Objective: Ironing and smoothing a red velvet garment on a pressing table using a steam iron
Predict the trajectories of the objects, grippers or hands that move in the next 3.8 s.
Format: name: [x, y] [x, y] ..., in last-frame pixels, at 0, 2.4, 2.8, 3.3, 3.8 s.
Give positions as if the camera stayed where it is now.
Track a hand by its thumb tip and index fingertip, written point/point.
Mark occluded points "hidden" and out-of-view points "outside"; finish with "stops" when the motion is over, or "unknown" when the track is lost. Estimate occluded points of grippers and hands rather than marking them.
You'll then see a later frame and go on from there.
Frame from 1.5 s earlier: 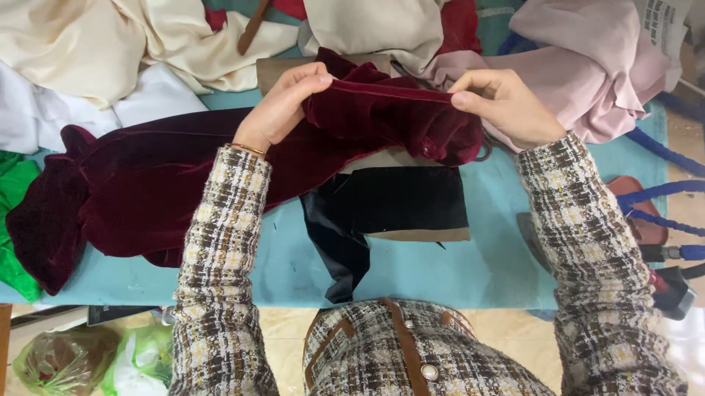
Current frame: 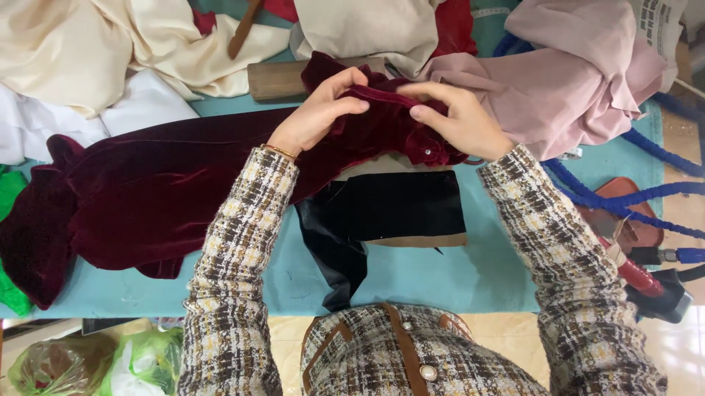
red velvet garment: [237, 165] [291, 82] [301, 89] [309, 127] [318, 120]
left hand: [367, 105]/[361, 96] outside [398, 169]/[397, 166] [410, 232]/[404, 221] [395, 244]/[391, 227]
right hand: [414, 107]/[403, 92] outside [487, 148]/[484, 141] [470, 206]/[469, 196] [453, 229]/[463, 207]

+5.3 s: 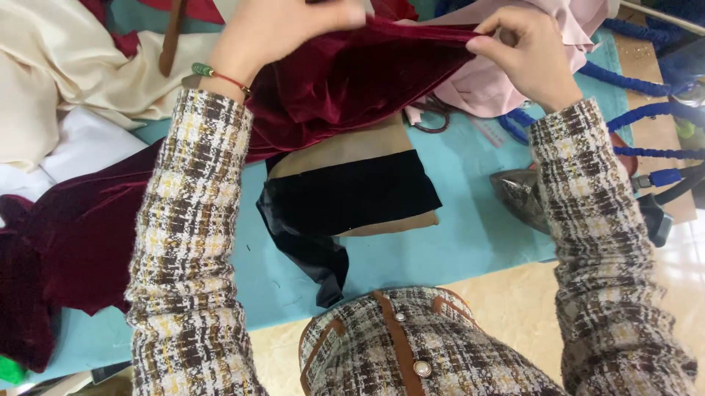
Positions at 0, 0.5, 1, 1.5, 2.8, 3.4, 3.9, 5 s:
red velvet garment: [270, 121] [268, 121] [278, 126] [262, 127] [262, 132] [250, 139] [246, 141] [260, 135]
steam iron with red handle: [529, 200] [529, 200] [529, 200] [529, 200] [529, 200] [552, 205] [454, 206] [499, 205]
left hand: [359, 16]/[338, 2] [336, 32]/[331, 36] [336, 29]/[332, 36] [355, 220]/[358, 211] [363, 218]/[367, 212] [330, 229]/[350, 218] [336, 230]/[349, 223] [329, 235]/[346, 228]
right hand: [469, 37]/[475, 44] [459, 46]/[460, 48] [467, 61]/[470, 66] [437, 190]/[434, 182] [543, 173]/[569, 152] [549, 199]/[554, 174] [433, 223]/[448, 198] [495, 205]/[517, 189]

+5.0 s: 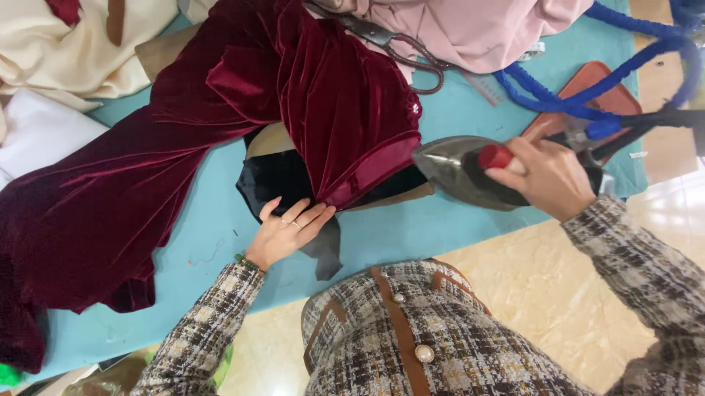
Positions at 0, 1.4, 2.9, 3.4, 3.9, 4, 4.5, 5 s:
red velvet garment: [226, 110] [233, 104] [198, 113] [118, 236] [117, 211] [108, 211] [95, 204] [120, 174]
steam iron with red handle: [496, 173] [505, 172] [615, 180] stops
left hand: [315, 216]/[333, 207] [312, 223]/[311, 220] outside [101, 116]/[113, 121] [166, 117]/[134, 114] [176, 130]/[146, 136] [103, 88]/[130, 104] [160, 37]/[155, 30]
right hand: [491, 172]/[514, 153] [490, 169]/[511, 149] outside/[424, 1] [325, 106]/[330, 115] [302, 82]/[296, 90] [306, 76]/[294, 70] [300, 93]/[287, 87] [339, 72]/[331, 74]

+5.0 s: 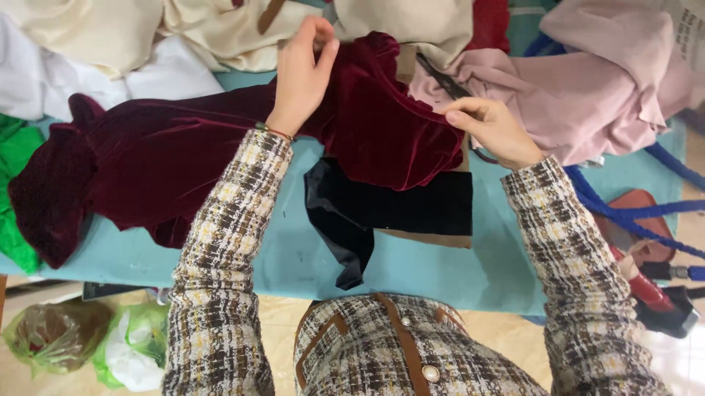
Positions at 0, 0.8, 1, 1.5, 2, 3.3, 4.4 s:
red velvet garment: [242, 126] [231, 138] [213, 138] [207, 135] [271, 128] [324, 113] [328, 109]
left hand: [332, 41]/[331, 35] [393, 112]/[378, 119] [358, 87]/[351, 104] [364, 82]/[362, 91] [372, 74]/[358, 86] [405, 73]/[390, 95] [411, 202]/[420, 199]
right hand: [446, 115]/[437, 115] [437, 108]/[439, 117] [456, 104]/[462, 119] [429, 94]/[420, 78] [519, 82]/[513, 86] [506, 83]/[508, 110] [505, 192]/[509, 189]

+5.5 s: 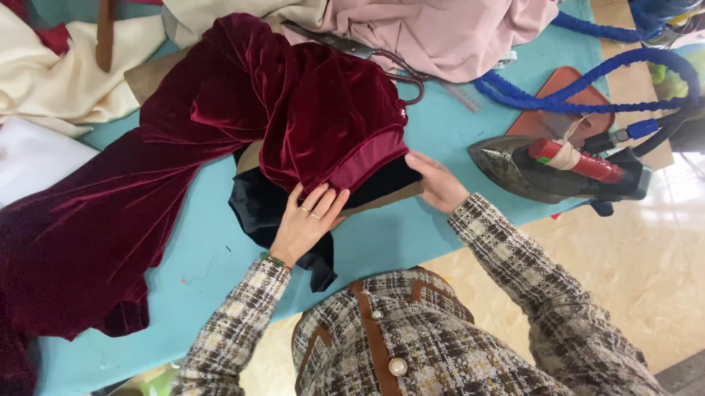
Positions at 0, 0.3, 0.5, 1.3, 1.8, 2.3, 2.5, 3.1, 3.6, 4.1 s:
red velvet garment: [215, 132] [218, 125] [221, 130] [216, 127] [210, 130] [205, 138] [202, 139] [194, 142] stops
steam iron with red handle: [560, 171] [560, 171] [560, 171] [560, 171] [560, 171] [560, 171] [560, 171] [488, 191] [424, 201] [428, 198]
left hand: [344, 212]/[348, 193] [343, 210]/[347, 191] [347, 210]/[350, 189] [329, 212]/[336, 206] [349, 216]/[348, 197] [317, 220]/[334, 208] [308, 222]/[332, 208] [309, 226]/[326, 213] [314, 226]/[325, 217] [310, 226]/[321, 217]
right hand: [406, 158]/[398, 149] [407, 157]/[398, 145] [397, 160]/[391, 151] [383, 177]/[401, 132] [389, 185]/[395, 148] [394, 188]/[405, 151] [499, 165]/[536, 129] [483, 185]/[499, 164] [402, 210]/[422, 186] [409, 204]/[425, 176]

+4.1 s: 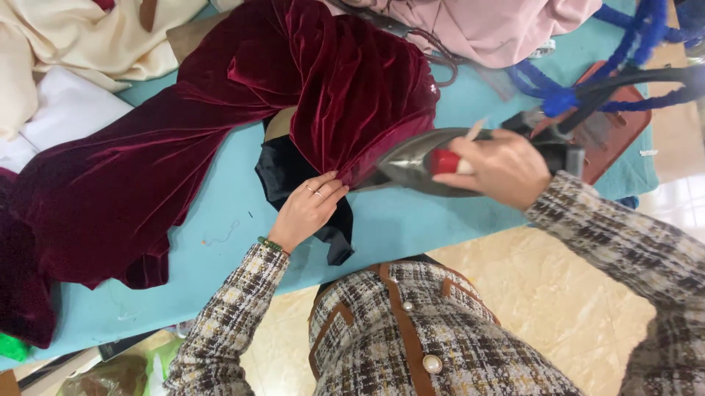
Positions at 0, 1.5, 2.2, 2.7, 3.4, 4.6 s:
red velvet garment: [233, 99] [243, 94] [239, 90] [219, 109] [108, 174] [20, 246]
steam iron with red handle: [468, 163] [541, 155] [664, 155] stops
left hand: [337, 195]/[348, 187] [335, 194]/[348, 186] [383, 132]/[372, 130] [406, 5]/[400, 19] outside outside
right hand: [439, 180]/[458, 152] [518, 152]/[542, 137] [472, 142]/[472, 107] [472, 32]/[463, 37] [293, 106]/[256, 66] [127, 266]/[72, 271]

